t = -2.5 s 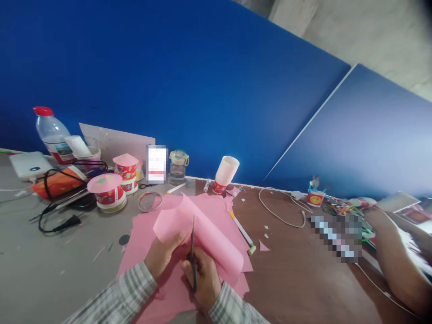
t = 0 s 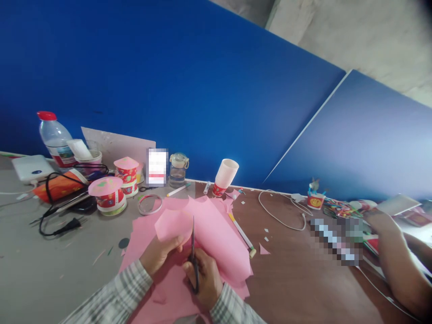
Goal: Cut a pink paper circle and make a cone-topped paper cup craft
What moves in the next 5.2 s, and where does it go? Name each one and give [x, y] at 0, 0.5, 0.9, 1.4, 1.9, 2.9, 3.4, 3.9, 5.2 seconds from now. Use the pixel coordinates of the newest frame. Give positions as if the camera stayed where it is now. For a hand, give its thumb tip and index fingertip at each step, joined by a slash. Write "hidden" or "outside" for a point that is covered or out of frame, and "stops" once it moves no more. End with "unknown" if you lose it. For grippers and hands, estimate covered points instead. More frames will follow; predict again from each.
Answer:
left hand: [181, 237]/[176, 249] [180, 237]/[176, 249] [180, 238]/[176, 244] [183, 241]/[177, 250] [182, 242]/[178, 251] [181, 244]/[174, 252] [179, 247]/[174, 253] [180, 247]/[174, 253] [177, 247]/[171, 257]

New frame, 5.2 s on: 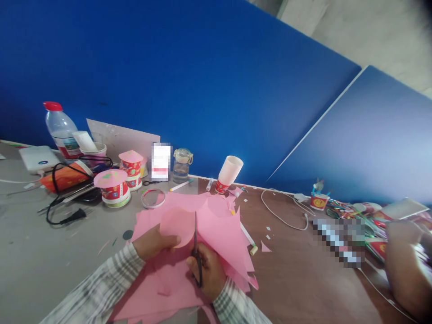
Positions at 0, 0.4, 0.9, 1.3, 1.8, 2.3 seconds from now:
left hand: [180, 240]/[174, 250] [177, 240]/[174, 243] [182, 228]/[186, 224] [186, 237]/[185, 236] [184, 237]/[186, 233] [183, 237]/[185, 230]

